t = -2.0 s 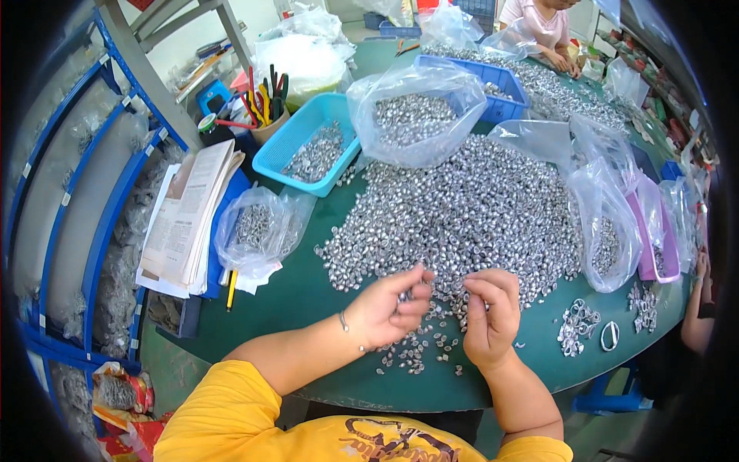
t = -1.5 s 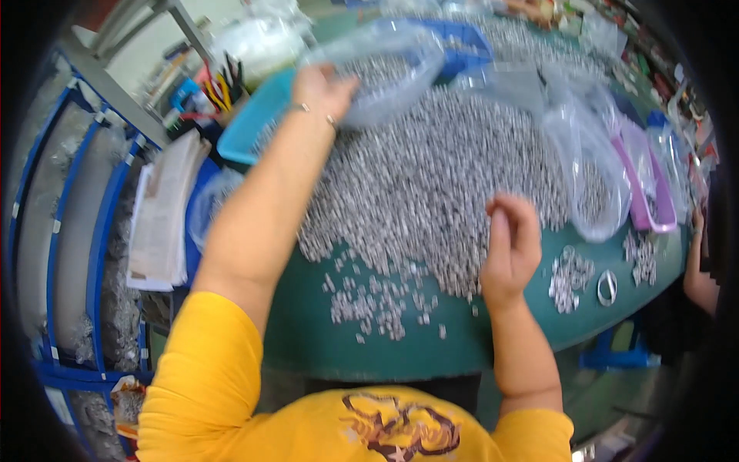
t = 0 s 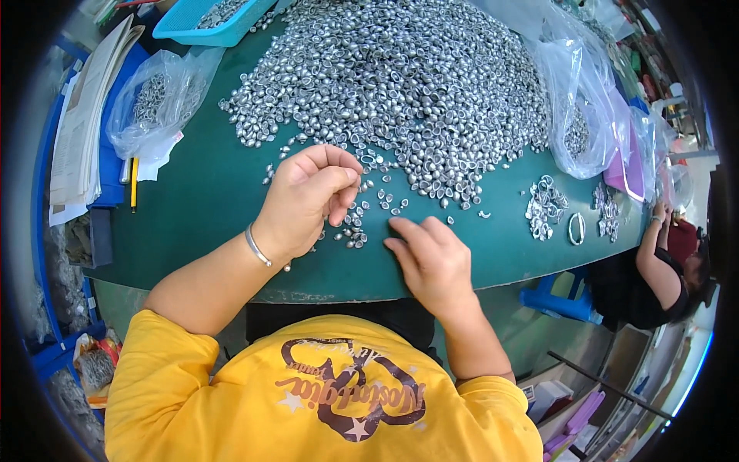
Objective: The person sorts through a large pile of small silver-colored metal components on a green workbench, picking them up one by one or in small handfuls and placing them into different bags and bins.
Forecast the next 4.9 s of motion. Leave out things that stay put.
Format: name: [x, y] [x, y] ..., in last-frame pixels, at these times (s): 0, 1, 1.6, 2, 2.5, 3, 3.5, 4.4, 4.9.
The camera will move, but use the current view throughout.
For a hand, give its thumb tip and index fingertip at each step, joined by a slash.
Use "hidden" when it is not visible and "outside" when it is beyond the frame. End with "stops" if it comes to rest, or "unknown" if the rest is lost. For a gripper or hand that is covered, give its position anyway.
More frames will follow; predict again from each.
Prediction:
handful of silver metal caps: hidden hidden [314, 144] [331, 151] [350, 159] [304, 136] [318, 141] [338, 149] [317, 155]
handful of silver metal caps: hidden hidden [452, 196] [447, 183] [440, 154] hidden hidden hidden hidden
left hand: [348, 174]/[359, 169] [379, 192]/[378, 183] [331, 125]/[338, 126] [375, 190]/[367, 183] [363, 161]/[358, 156] [314, 113]/[321, 118] [359, 157]/[356, 153] [353, 154]/[349, 148] [332, 159]/[331, 151]
right hand: [397, 240]/[401, 227] [409, 213]/[409, 210] [434, 176]/[428, 175] [424, 168]/[424, 166] [436, 143]/[431, 137] [418, 147]/[413, 150] [390, 152]/[388, 155] [396, 134]/[391, 136] [390, 141]/[385, 148]

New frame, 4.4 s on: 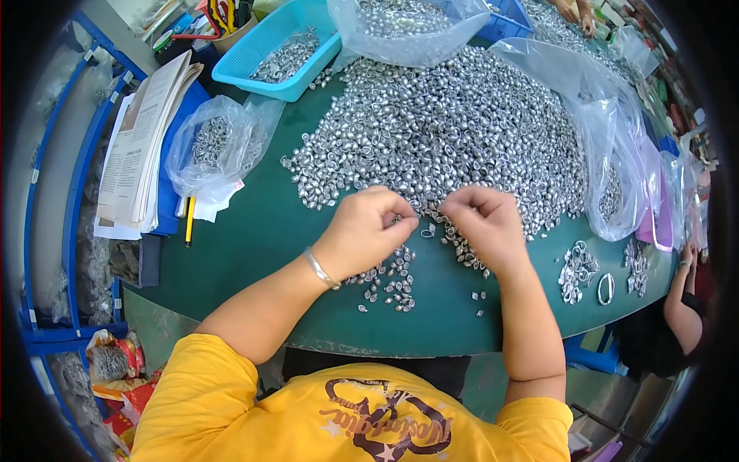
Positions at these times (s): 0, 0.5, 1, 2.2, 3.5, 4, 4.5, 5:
handful of silver metal caps: [394, 218] [374, 221] [349, 210] hidden hidden [355, 236] stops
left hand: [407, 224]/[404, 218] [387, 227]/[387, 219] [365, 187]/[365, 184] [384, 220]/[387, 218] [390, 245]/[391, 238] [367, 216]/[373, 219] [391, 254]/[394, 248] [392, 245]/[391, 239]
right hand: [447, 208]/[443, 209] [443, 217]/[437, 223] [439, 216]/[431, 226] [421, 208]/[420, 210] [419, 251]/[416, 244] [423, 253]/[423, 245] [434, 233]/[433, 233] [444, 245]/[440, 245]

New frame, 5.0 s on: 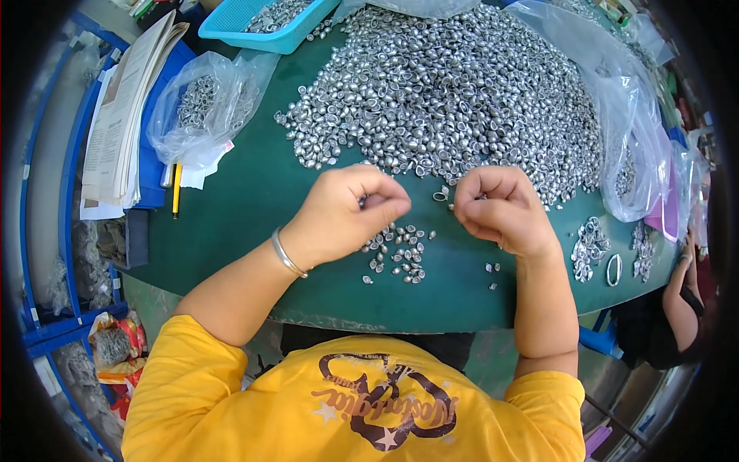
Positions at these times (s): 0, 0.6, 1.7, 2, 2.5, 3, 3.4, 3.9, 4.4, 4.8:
handful of silver metal caps: [363, 202] hidden [346, 204] hidden hidden hidden [295, 186] [293, 189] stops
handful of silver metal caps: [482, 198] hidden [471, 254] hidden hidden hidden hidden hidden hidden hidden
left hand: [401, 209]/[399, 203] [406, 228]/[405, 225] [371, 216]/[368, 215] [368, 227]/[369, 221] [375, 225]/[380, 218] [350, 211]/[350, 198] [324, 194]/[329, 189] [333, 212]/[328, 198] [323, 195]/[328, 182] [306, 163]/[314, 160]
right hand: [461, 212]/[456, 211] [438, 229]/[434, 212] [460, 220]/[450, 223] [406, 231]/[409, 221] [394, 219]/[394, 211] [371, 207]/[373, 200] [384, 191]/[382, 195] [345, 205]/[349, 200] [344, 214]/[347, 203] [385, 182]/[386, 178]

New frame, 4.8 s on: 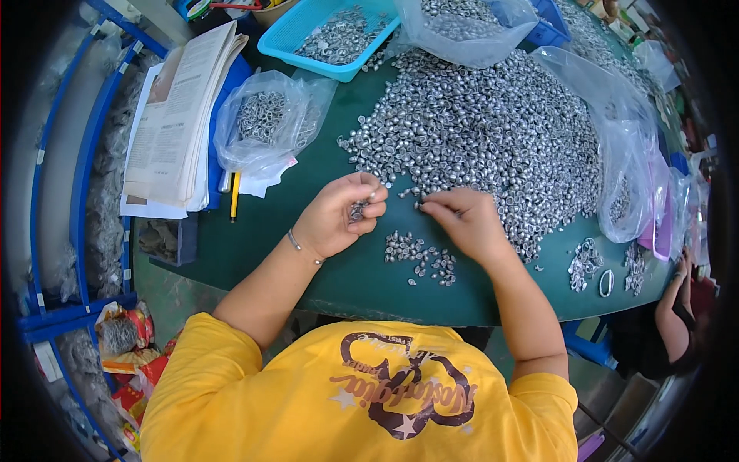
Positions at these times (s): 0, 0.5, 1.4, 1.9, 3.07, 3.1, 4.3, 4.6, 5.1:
handful of silver metal caps: [358, 210] [377, 189] [381, 212] hidden [403, 200] [403, 200] hidden hidden hidden
handful of silver metal caps: hidden hidden [486, 227] hidden [480, 208] [490, 209] hidden hidden hidden
left hand: [371, 186]/[379, 184] [402, 195]/[400, 193] [403, 197]/[407, 192] [413, 211]/[411, 208] [422, 208]/[420, 206] [414, 204]/[413, 203] [407, 231]/[407, 224] [410, 250]/[410, 249] [429, 253]/[433, 248]
right hand: [429, 204]/[429, 201] [423, 216]/[421, 209] [467, 203]/[460, 210] [440, 212]/[438, 207] [458, 199]/[457, 197] [463, 200]/[461, 200] [451, 253]/[448, 246] [452, 258]/[448, 252] [461, 263]/[460, 252]

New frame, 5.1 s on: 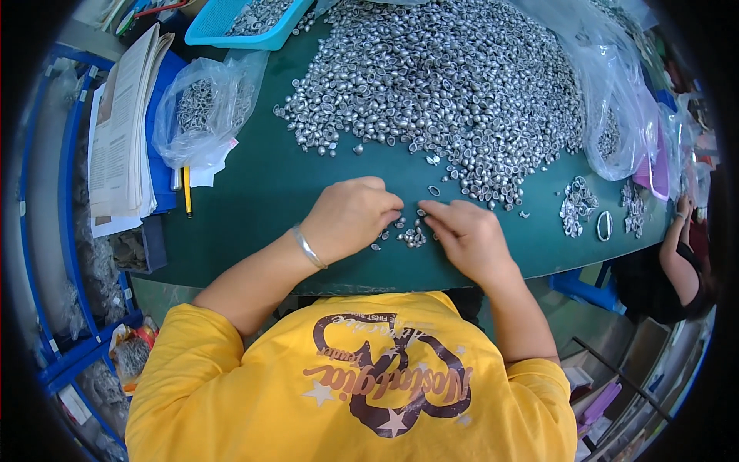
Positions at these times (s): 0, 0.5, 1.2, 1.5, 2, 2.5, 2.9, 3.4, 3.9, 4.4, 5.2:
handful of silver metal caps: hidden [360, 204] [551, 162] [589, 155] hidden hidden hidden hidden hidden hidden hidden
handful of silver metal caps: hidden hidden hidden hidden hidden hidden hidden hidden hidden [379, 210] [361, 205]
left hand: [393, 214]/[397, 207] [372, 173]/[382, 192] [461, 190]/[486, 180] [354, 151]/[367, 141] [357, 199]/[368, 191] [380, 198]/[377, 193] [392, 222]/[394, 218] [405, 216]/[406, 212] [410, 232]/[410, 229] [404, 222]/[401, 213] [398, 234]/[404, 227]
right hand: [432, 220]/[429, 208] [438, 238]/[438, 232] [442, 163]/[426, 163] [612, 145]/[602, 147] [508, 171]/[508, 158] [441, 231]/[448, 222] [429, 230]/[432, 228] [432, 241]/[434, 233] [442, 249]/[446, 241] [430, 242]/[435, 239] [414, 251]/[417, 240]

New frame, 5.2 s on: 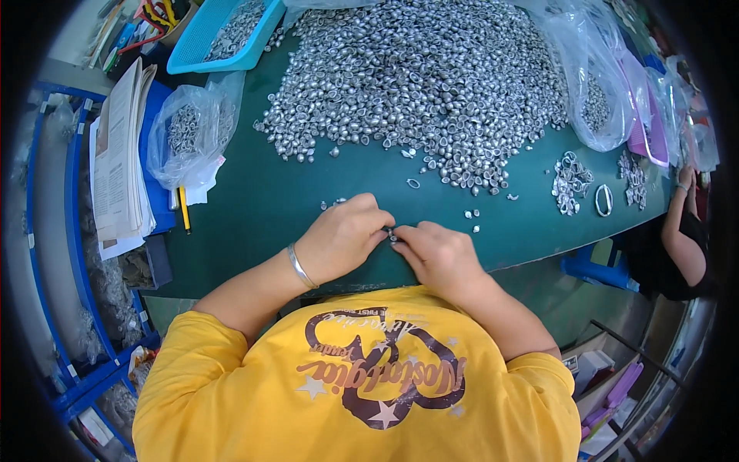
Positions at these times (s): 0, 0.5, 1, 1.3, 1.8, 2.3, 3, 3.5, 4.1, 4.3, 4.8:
handful of silver metal caps: [341, 206] [331, 204] [323, 216] hidden hidden hidden hidden [312, 201] [321, 206] [320, 218] hidden
handful of silver metal caps: [444, 232] [451, 227] hidden hidden hidden hidden [418, 206] hidden hidden hidden hidden
left hand: [384, 231]/[388, 224] [356, 211]/[358, 207] [347, 218]/[346, 211] [360, 231]/[361, 226] [354, 210]/[356, 204] [359, 207]/[359, 200] [364, 217]/[364, 211] [305, 178]/[315, 177] [350, 207]/[348, 204] [329, 191]/[337, 192] [364, 247]/[360, 243]
right hand: [401, 246]/[403, 235] [419, 223]/[422, 219] [406, 232]/[410, 229] [383, 220]/[380, 211] [372, 206]/[372, 197] [373, 208]/[372, 202] [389, 213]/[390, 211] [405, 181]/[408, 188] [395, 211]/[392, 208] [381, 223]/[375, 215] [387, 235]/[388, 228]

